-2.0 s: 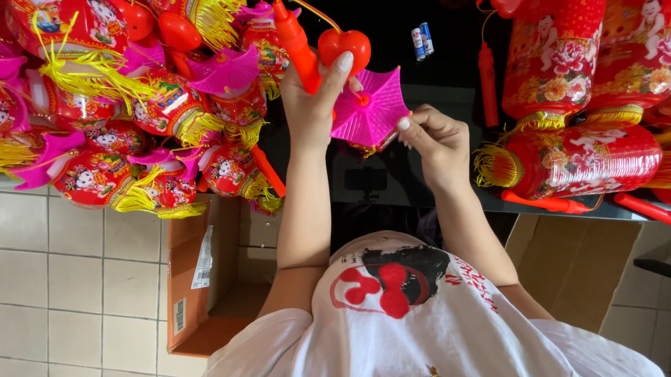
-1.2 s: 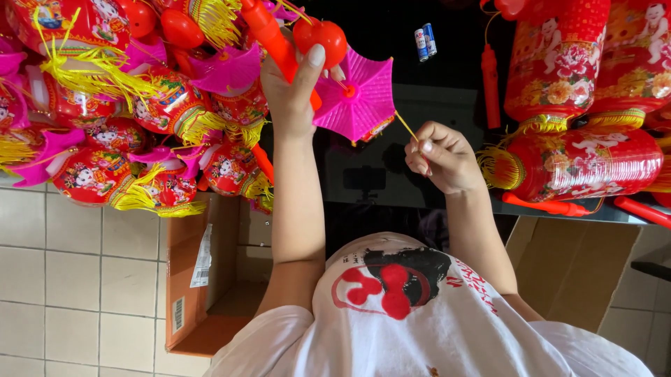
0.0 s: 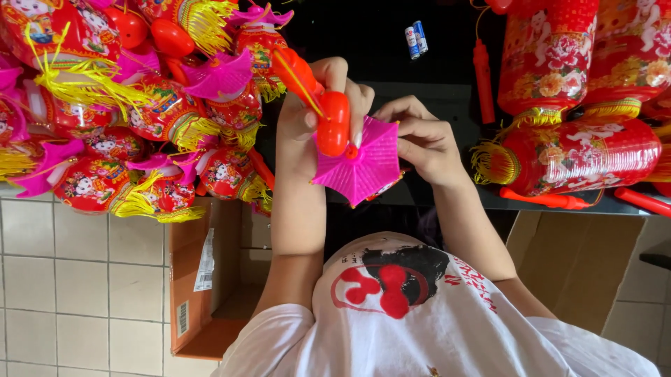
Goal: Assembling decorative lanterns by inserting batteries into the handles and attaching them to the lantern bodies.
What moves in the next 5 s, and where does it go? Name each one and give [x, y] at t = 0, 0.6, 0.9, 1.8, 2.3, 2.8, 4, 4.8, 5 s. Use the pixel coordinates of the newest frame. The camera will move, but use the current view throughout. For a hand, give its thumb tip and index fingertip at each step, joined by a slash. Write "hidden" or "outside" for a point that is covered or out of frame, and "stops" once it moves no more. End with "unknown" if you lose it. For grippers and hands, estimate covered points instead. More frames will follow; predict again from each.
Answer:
small red lantern with pink roof: [359, 163] [416, 97] [418, 104] [402, 69] [384, 75] [392, 62] [359, 119] [346, 124] [351, 112]
red plastic lantern handle: [297, 78] [333, 46] [374, 36] [351, 20] [313, 25] [324, 22] hidden hidden hidden
left hand: [315, 119]/[335, 108] [375, 35]/[374, 14] [418, 53]/[415, 29] [394, 8]/[385, 13] outside/[364, 5] outside [301, 18]/[339, 55] [269, 19]/[310, 38] [279, 17]/[307, 36]
right hand: [391, 141]/[382, 132] [421, 145]/[425, 87] [450, 114]/[386, 96] [411, 113]/[409, 81] [397, 122]/[401, 117] [377, 109]/[380, 99] [372, 166]/[365, 158] [399, 156]/[394, 161] [410, 148]/[402, 131]

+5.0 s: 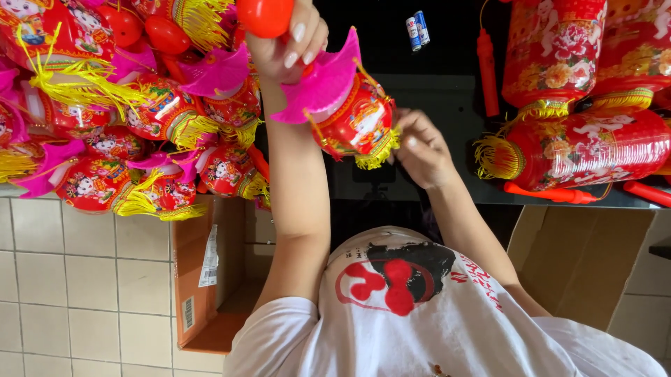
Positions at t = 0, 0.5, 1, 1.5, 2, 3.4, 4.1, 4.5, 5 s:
small red lantern with pink roof: [346, 107] [397, 89] [418, 65] [415, 62] [405, 62] [420, 61] [415, 65] [419, 71] [424, 66]
red plastic lantern handle: hidden [337, 10] [322, 54] [336, 70] [331, 75] [350, 82] [335, 79] [333, 78] [350, 78]
left hand: [269, 12]/[299, 30] outside [359, 65]/[359, 57] [369, 75]/[346, 86] [372, 81]/[348, 89] [388, 108]/[359, 99] [381, 90]/[352, 96] [377, 91]/[348, 91] [388, 101]/[358, 97]
right hand: [408, 143]/[400, 125] [390, 135]/[414, 60] [441, 76]/[420, 48] [442, 66]/[408, 47] [416, 85]/[420, 50] [448, 73]/[435, 41] [457, 66]/[422, 47] [461, 68]/[429, 49] [465, 67]/[424, 47]

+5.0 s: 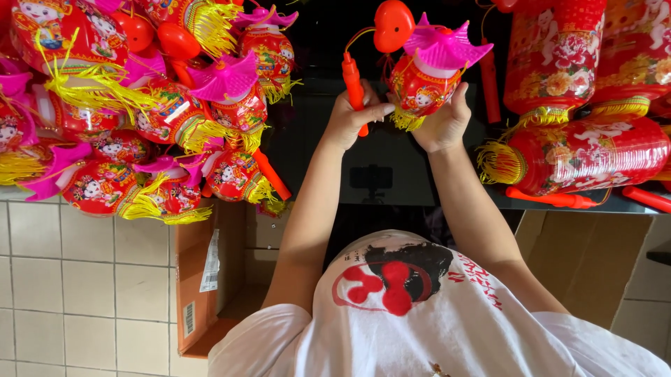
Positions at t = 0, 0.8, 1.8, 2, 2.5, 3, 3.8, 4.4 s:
small red lantern with pink roof: [428, 78] [396, 86] [372, 67] [387, 81] [359, 93] [362, 81] [325, 58] [325, 58]
red plastic lantern handle: [354, 88] [347, 86] [333, 86] [341, 88] [330, 95] [424, 75] [402, 84] [414, 82]
left hand: [392, 111]/[363, 107] [383, 111]/[370, 85] [363, 88]/[355, 75] [388, 100]/[365, 90] [343, 95]/[347, 88] [444, 76]/[439, 70] [386, 62]/[399, 48] [395, 63]/[404, 51]
right hand: [467, 79]/[427, 59] [431, 86]/[392, 71] [391, 130]/[392, 134] [390, 135]/[422, 91] [369, 138]/[393, 77] [432, 116]/[420, 113] [413, 112]/[407, 106] [428, 98]/[424, 92]

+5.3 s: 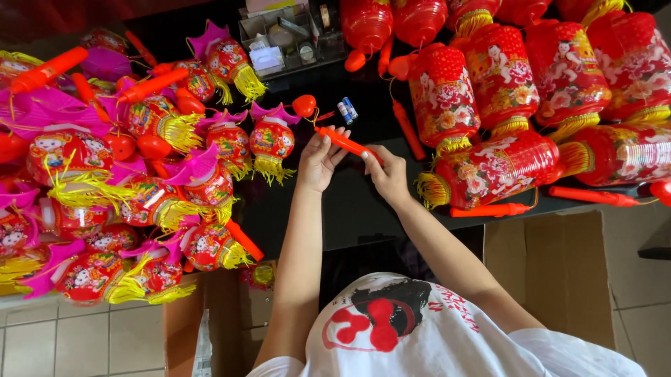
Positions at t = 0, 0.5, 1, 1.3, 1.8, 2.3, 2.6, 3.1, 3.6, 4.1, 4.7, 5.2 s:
red plastic lantern handle: [352, 147] [351, 142] [352, 145] [360, 141] [325, 151] [329, 151] [334, 152] [333, 152] [332, 154] [340, 152] [349, 148] [355, 148]
blue and white AA battery: [350, 107] [350, 107] [350, 107] [350, 107] [350, 107] [350, 107] [350, 107] [350, 107] [362, 97] [363, 130] [373, 133] [372, 132]
left hand: [327, 137]/[332, 127] [325, 136]/[329, 127] [328, 136]/[331, 128] [317, 133]/[323, 131] [321, 137]/[314, 140] [318, 133]/[323, 137] [327, 136]/[327, 140] [328, 140]/[326, 143] [329, 144]/[327, 146] [340, 142]/[333, 144] [351, 146]/[338, 148] [358, 150]/[344, 148]
right hand: [363, 152]/[360, 146] [366, 150]/[367, 141] [362, 152]/[365, 135] [368, 152]/[371, 135] [356, 134]/[353, 124] [341, 122]/[341, 105] [351, 114]/[349, 93] [345, 112]/[344, 104] [365, 101]/[363, 88] [363, 132]/[356, 120] [372, 133]/[368, 126] [374, 122]/[360, 131]

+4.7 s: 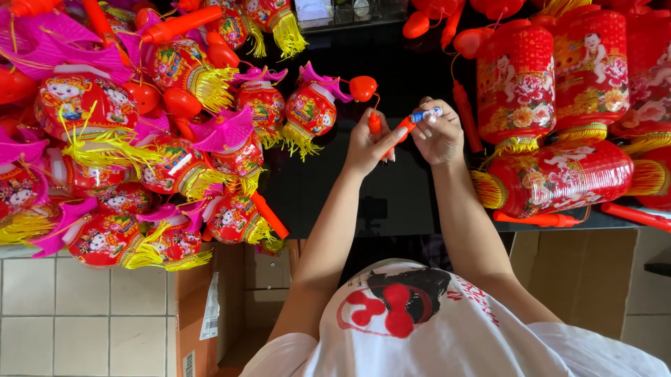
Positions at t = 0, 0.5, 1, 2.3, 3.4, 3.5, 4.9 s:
red plastic lantern handle: [401, 132] [406, 132] [385, 118] [396, 127] [390, 120] stops
blue and white AA battery: [426, 115] [425, 114] [383, 95] hidden hidden hidden hidden
left hand: [404, 130]/[388, 130] [409, 134]/[392, 129] [380, 110]/[379, 116] [384, 108]/[378, 92] [387, 112]/[384, 92] stops
right hand: [427, 116]/[423, 107] [434, 105]/[414, 112] [383, 130]/[384, 105] [389, 129]/[397, 115] [396, 125]/[392, 117] [388, 132]/[396, 115] [396, 126]/[392, 119]

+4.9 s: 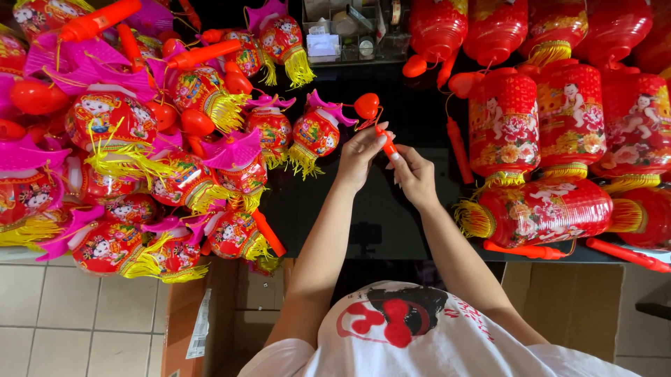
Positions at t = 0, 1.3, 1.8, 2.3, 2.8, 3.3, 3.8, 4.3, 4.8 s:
left hand: [387, 139]/[385, 122] [391, 139]/[390, 121] [391, 142]/[387, 124] [392, 142]/[388, 125] [392, 143]/[386, 131] [393, 145]/[390, 134] [395, 143]/[397, 132] stops

